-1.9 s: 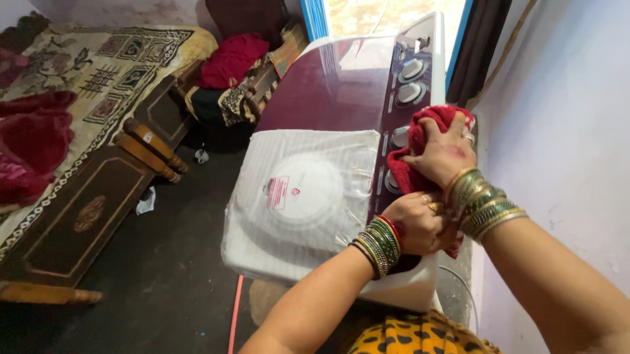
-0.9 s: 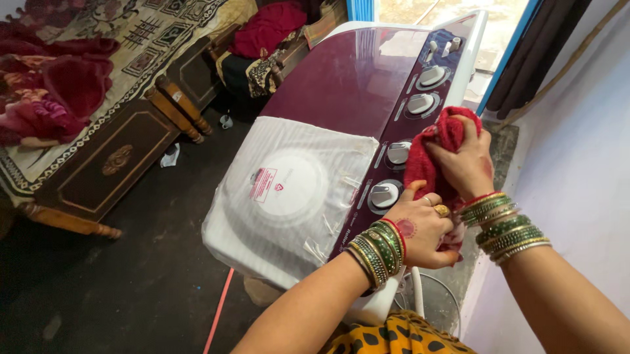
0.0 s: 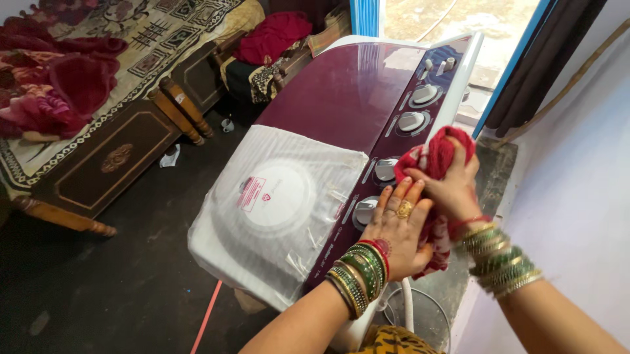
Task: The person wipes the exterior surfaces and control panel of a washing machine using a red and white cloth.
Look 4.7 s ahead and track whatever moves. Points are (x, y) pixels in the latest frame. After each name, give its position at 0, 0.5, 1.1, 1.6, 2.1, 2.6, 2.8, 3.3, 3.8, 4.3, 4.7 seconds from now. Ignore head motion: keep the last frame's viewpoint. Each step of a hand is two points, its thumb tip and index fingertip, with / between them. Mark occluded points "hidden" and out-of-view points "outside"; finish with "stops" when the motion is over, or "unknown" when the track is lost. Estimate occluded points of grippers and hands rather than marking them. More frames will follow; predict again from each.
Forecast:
red and white cloth: (433, 177) (429, 170) (486, 261) (480, 202) (440, 152) (436, 182) (440, 197) (441, 181) (439, 206) (433, 211) (427, 204)
left hand: (430, 248)/(430, 200) (426, 247)/(416, 188) (411, 231)/(413, 187) (420, 242)/(404, 186) (421, 240)/(407, 186) (419, 233)/(408, 181) (413, 226)/(415, 171) (426, 223)/(394, 167) (412, 221)/(386, 177) (409, 226)/(390, 194) (419, 219)/(392, 180)
right hand: (412, 169)/(455, 135) (419, 148)/(462, 126) (504, 211)/(522, 208) (420, 175)/(437, 160) (423, 133)/(445, 121) (414, 133)/(432, 106) (396, 151)/(406, 134) (375, 147)/(391, 144) (402, 167)/(404, 142) (394, 172)/(396, 148) (384, 170)/(390, 153)

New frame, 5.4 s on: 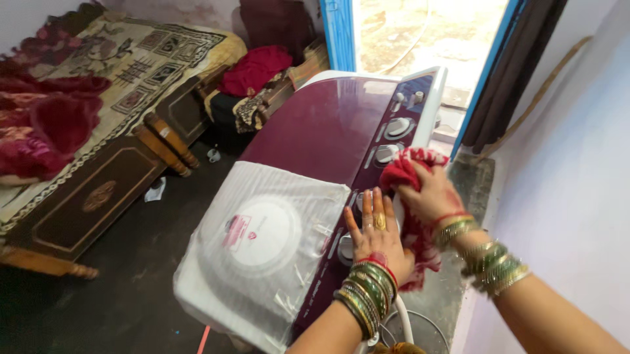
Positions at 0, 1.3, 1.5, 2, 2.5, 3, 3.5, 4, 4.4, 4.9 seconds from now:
red and white cloth: (415, 206) (424, 202) (432, 186) (435, 180) (431, 202) (442, 176) (446, 186) (445, 172) (451, 155) (450, 157)
left hand: (406, 250)/(383, 194) (410, 218)/(399, 171) (417, 211)/(401, 166) (419, 207)/(404, 166) (421, 206)/(406, 165) (423, 202)/(407, 161) (434, 182)/(419, 137) stops
right hand: (398, 184)/(409, 157) (422, 181)/(426, 170) (426, 149)/(427, 142) (426, 162)/(430, 147) (437, 162)/(432, 171) (438, 126)/(437, 124) (441, 153)/(441, 146) (446, 135)/(445, 135) (441, 113)/(445, 108) (437, 134)/(446, 117)

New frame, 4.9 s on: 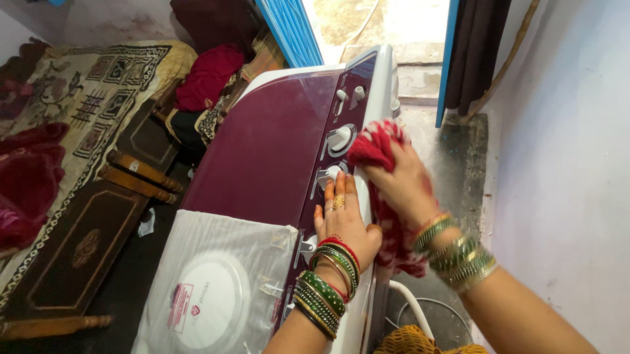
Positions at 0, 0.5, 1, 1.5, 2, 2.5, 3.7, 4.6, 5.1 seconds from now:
red and white cloth: (386, 192) (395, 188) (392, 175) (378, 174) (392, 195) (380, 195) (379, 193) (371, 180) (378, 182)
right hand: (364, 167)/(375, 140) (382, 135)/(384, 136) (359, 126)/(371, 102) (355, 149)/(367, 120) (351, 133)/(364, 109) (356, 165)/(365, 131) (349, 132)/(361, 117) (351, 148)/(365, 125) (339, 138)/(354, 104)

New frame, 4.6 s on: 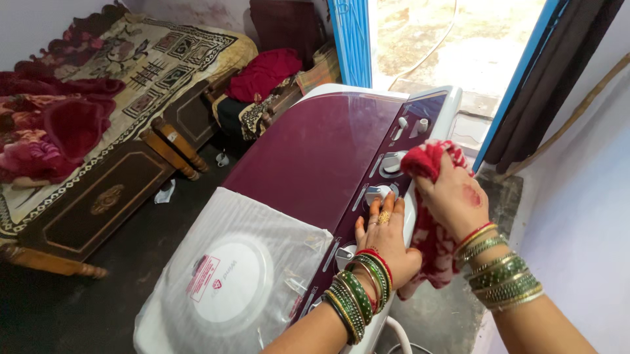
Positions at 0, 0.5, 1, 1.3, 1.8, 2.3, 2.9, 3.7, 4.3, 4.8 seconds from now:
red and white cloth: (428, 206) (431, 211) (435, 193) (431, 208) (432, 188) (428, 196) (426, 196) (420, 210) (420, 211) (436, 195)
left hand: (409, 253)/(396, 197) (412, 260)/(400, 199) (426, 262)/(412, 198) (428, 229)/(421, 194) (421, 221)/(415, 207) (419, 208)/(410, 180) (420, 215)/(405, 157) (418, 221)/(404, 155) (420, 217)/(398, 154) (426, 217)/(402, 167)
right hand: (417, 170)/(434, 152) (403, 157)/(426, 129) (404, 149)/(421, 128) (408, 156)/(417, 132) (404, 158)/(417, 146) (402, 154)/(410, 138) (407, 163)/(414, 142) (401, 173)/(411, 151) (399, 179)/(407, 155) (420, 149)/(432, 132)

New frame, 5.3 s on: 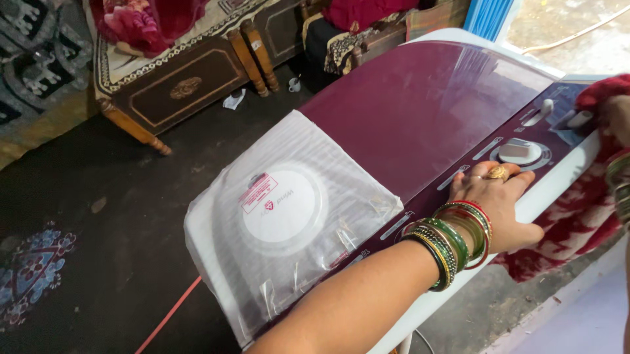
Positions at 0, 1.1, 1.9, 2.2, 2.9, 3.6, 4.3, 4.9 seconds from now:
red and white cloth: (586, 187) (558, 219) (543, 227) (583, 215) (590, 177) (592, 185) (589, 183) (582, 197)
right hand: (583, 93)/(578, 92) (576, 155)/(566, 170) (556, 177)/(568, 162) (596, 161)/(616, 129) (579, 121)/(565, 106) (610, 122)/(609, 101) (586, 122)/(578, 102) (566, 118)/(594, 120)

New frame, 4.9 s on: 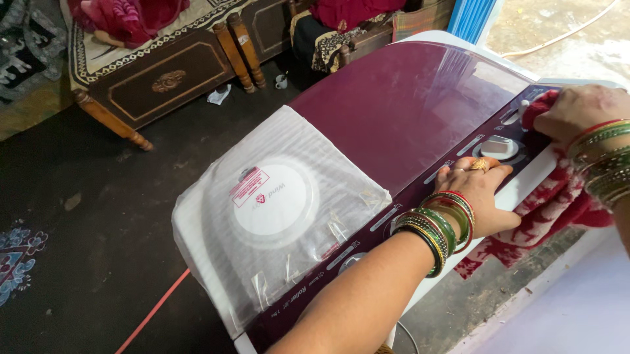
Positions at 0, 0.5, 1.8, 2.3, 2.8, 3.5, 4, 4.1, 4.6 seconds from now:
red and white cloth: (556, 192) (542, 203) (558, 189) (528, 227) (510, 240) (502, 236) (482, 249) (480, 248) (467, 259)
left hand: (512, 223)/(507, 170) (511, 220)/(507, 165) (513, 222)/(510, 168) (511, 219)/(511, 165) (503, 223)/(494, 161) (505, 213)/(499, 169) (489, 218)/(480, 162) (470, 231)/(467, 183) (456, 261)/(456, 218)
right hand: (544, 117)/(568, 119) (531, 179)/(568, 159) (586, 94)/(585, 94) (561, 168)/(547, 165) (506, 184)/(534, 153) (499, 172)/(513, 157) (482, 166)/(512, 155) (479, 166)/(514, 154) (456, 201)/(488, 182)

